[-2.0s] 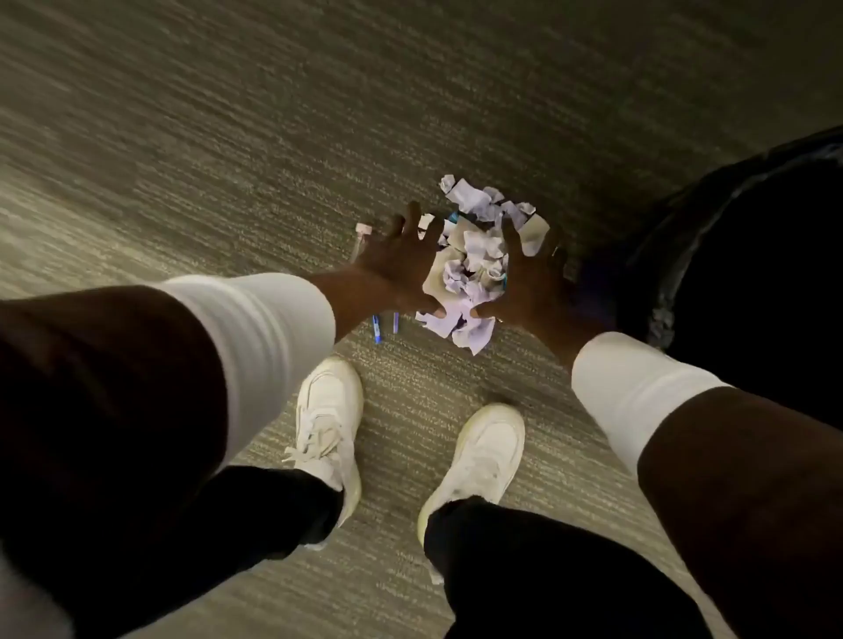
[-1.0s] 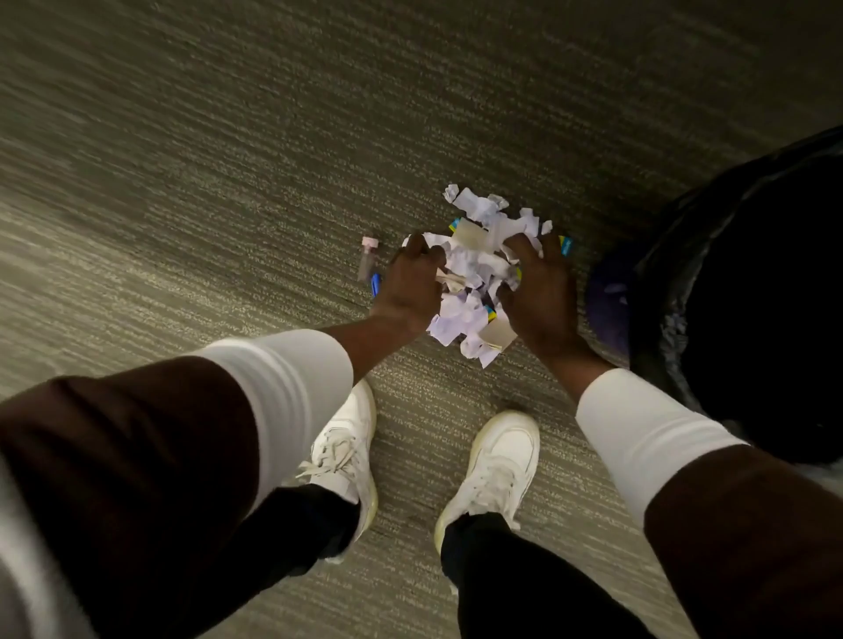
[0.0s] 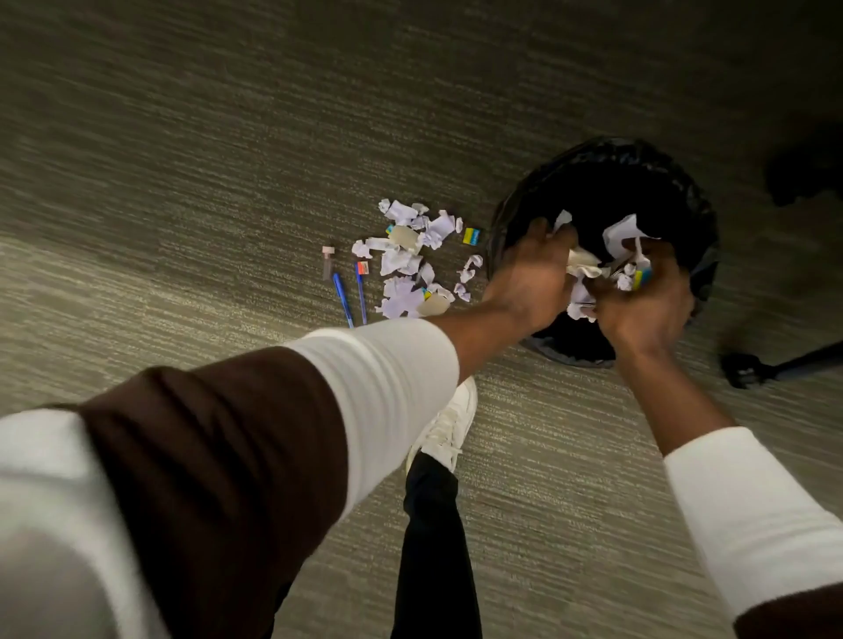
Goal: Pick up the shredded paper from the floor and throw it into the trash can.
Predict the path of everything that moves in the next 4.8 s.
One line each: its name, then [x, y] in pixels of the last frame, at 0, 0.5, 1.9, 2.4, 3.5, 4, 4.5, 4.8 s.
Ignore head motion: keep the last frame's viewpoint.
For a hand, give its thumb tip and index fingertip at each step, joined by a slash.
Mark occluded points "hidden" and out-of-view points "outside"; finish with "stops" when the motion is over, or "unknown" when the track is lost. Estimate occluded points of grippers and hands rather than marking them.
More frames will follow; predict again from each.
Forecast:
shredded paper scraps: [602, 267] [566, 260] [415, 267] [407, 270] [573, 277] [569, 274] [545, 270] [545, 270]
left hand: [568, 281]/[568, 243] [534, 272]/[536, 262] [394, 259]/[415, 228] [365, 251]/[379, 241] [537, 256]/[532, 233] [563, 299]/[578, 261] [397, 326]/[386, 304] [395, 340]/[371, 288]
right hand: [590, 278]/[631, 248] [566, 281]/[583, 270] [383, 305]/[409, 266] [417, 288]/[415, 272] [570, 291]/[597, 270] [582, 294]/[614, 276] [429, 327]/[443, 293] [410, 305]/[426, 265]

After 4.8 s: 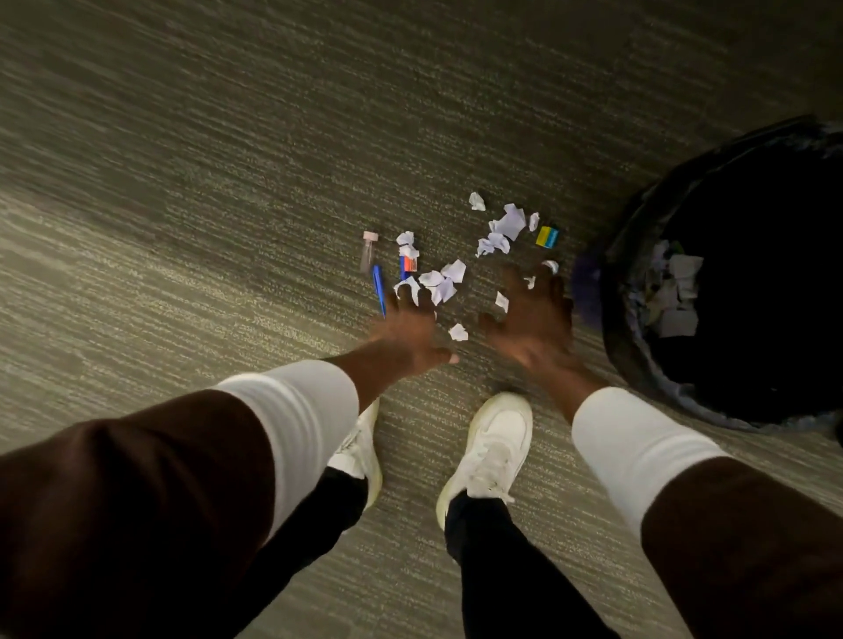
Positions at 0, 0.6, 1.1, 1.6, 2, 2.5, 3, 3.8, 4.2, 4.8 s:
shredded paper scraps: [669, 290] [476, 261] [509, 270] [487, 300] [485, 328] [674, 348] [752, 304] [673, 288] [673, 288] [520, 268]
left hand: [454, 359]/[427, 290] [457, 326]/[451, 276] [445, 315]/[455, 302] [427, 325]/[447, 305] [425, 340]/[449, 312] [675, 370]/[667, 327] [815, 359]/[789, 280] [497, 332]/[506, 328] [436, 290]/[424, 278] [405, 262]/[422, 247]
right hand: [481, 317]/[506, 269] [468, 249]/[459, 204] [484, 284]/[509, 246] [502, 313]/[496, 297] [511, 347]/[496, 333] [721, 382]/[733, 361] outside [519, 385]/[546, 331] [489, 322]/[538, 275] [475, 304]/[500, 263]

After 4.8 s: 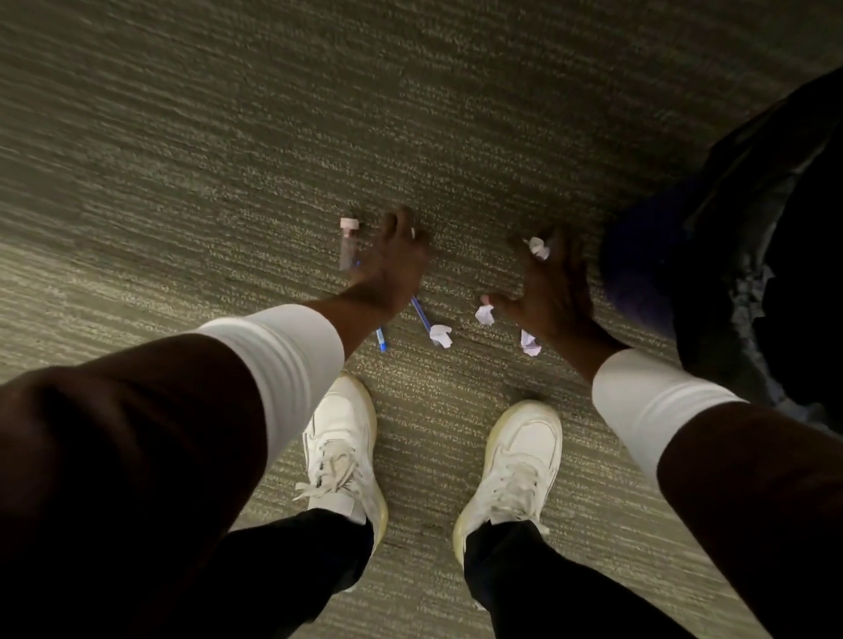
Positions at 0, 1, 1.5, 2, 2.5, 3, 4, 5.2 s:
shredded paper scraps: [537, 250] [500, 327] [637, 356] [808, 311] [743, 270] [743, 270] [532, 365] [758, 258]
left hand: [395, 253]/[414, 232] [436, 342]/[449, 333] [618, 385]/[629, 367] outside [663, 426]/[658, 406] [482, 369]/[446, 323] [486, 348]/[501, 342] outside
right hand: [485, 298]/[512, 245] [534, 357]/[516, 340] [723, 445]/[706, 421] outside [799, 456]/[765, 440] [538, 386]/[543, 352] [554, 394]/[546, 366] outside

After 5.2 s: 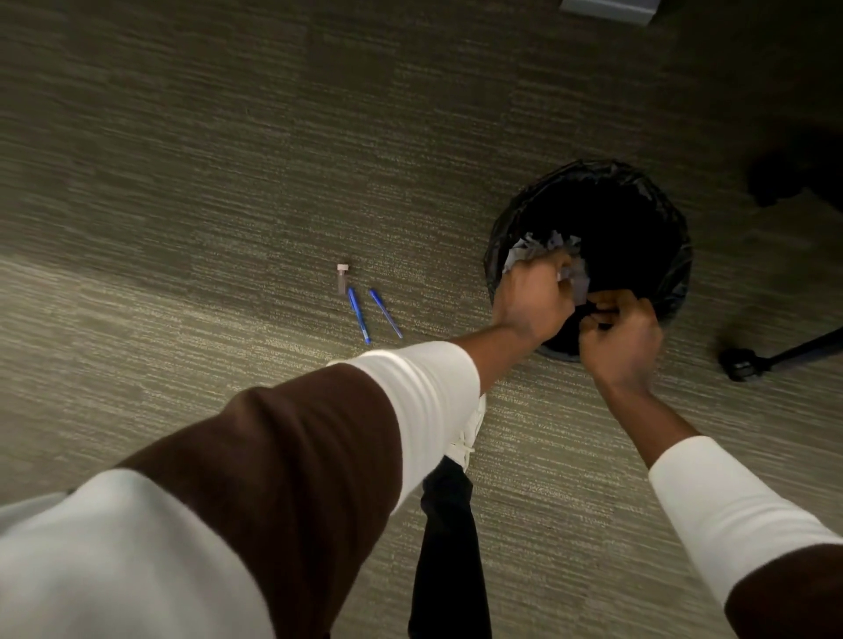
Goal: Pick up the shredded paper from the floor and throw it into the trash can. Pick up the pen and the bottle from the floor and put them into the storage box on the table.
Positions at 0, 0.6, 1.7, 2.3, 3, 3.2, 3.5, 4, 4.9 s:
thick blue pen: [358, 314] [358, 314] [363, 294] [379, 297] [318, 310] [272, 305] [168, 291] outside hidden
thin blue pen: [385, 312] [385, 312] [375, 295] [389, 300] [330, 315] [290, 318] [210, 311] outside hidden
small clear bottle with pink cap: [342, 278] [342, 278] [340, 278] [354, 262] [367, 281] [348, 289] [274, 292] hidden hidden
left hand: [561, 284]/[564, 267] [418, 330]/[418, 333] [380, 309]/[370, 307] [384, 312]/[381, 308] [335, 324]/[326, 321] [301, 324]/[281, 315] [215, 314]/[184, 298] outside unknown
right hand: [599, 324]/[595, 304] [488, 334]/[475, 331] [323, 280]/[349, 251] [346, 267]/[356, 250] [359, 282]/[372, 260] [339, 297]/[352, 269] [265, 300]/[275, 257] unknown

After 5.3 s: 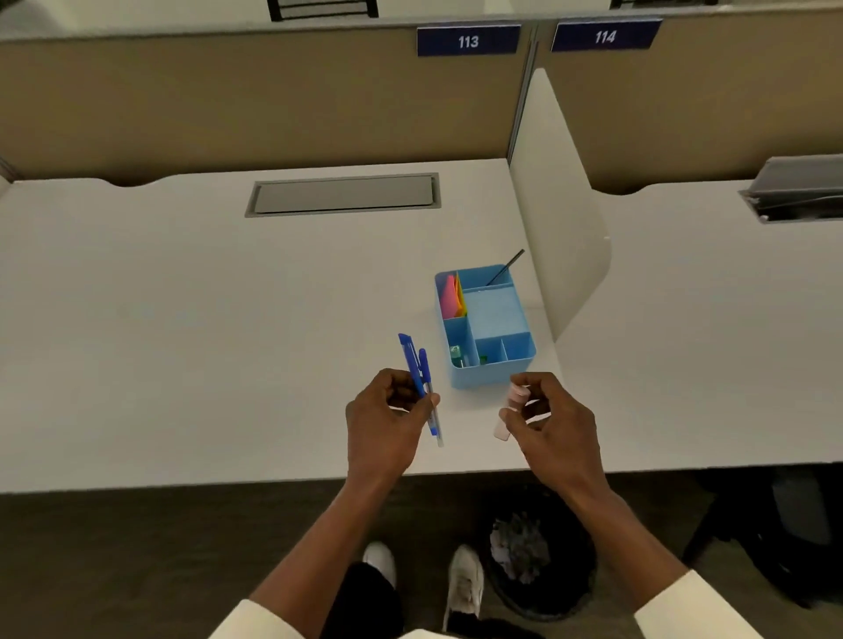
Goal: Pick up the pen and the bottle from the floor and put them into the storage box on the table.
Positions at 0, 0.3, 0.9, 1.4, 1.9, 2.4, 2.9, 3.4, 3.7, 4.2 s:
thick blue pen: [418, 382] [441, 321] [489, 315] [492, 323] [498, 342] [498, 342] [488, 342] [484, 340] stops
thin blue pen: [431, 394] [451, 333] [496, 321] [499, 335] [506, 338] [506, 338] [502, 341] [491, 334] stops
small clear bottle with pink cap: [511, 410] [523, 372] [536, 332] [523, 342] [522, 345] [516, 349] hidden hidden hidden hidden
left hand: [435, 391]/[419, 385] [454, 336]/[440, 324] [497, 329]/[485, 316] [497, 337]/[482, 332] [484, 335]/[471, 331] [481, 343]/[474, 341] [454, 353]/[441, 357] [453, 355]/[439, 365] [453, 354]/[439, 368] [454, 354]/[439, 374]
right hand: [501, 410]/[516, 379] [516, 370]/[534, 349] [526, 332]/[542, 315] [511, 349]/[523, 328] [513, 356]/[524, 334] [518, 366]/[520, 326] [502, 355]/[504, 329] [477, 341]/[481, 327] [474, 346]/[474, 329] [490, 360]/[485, 319]

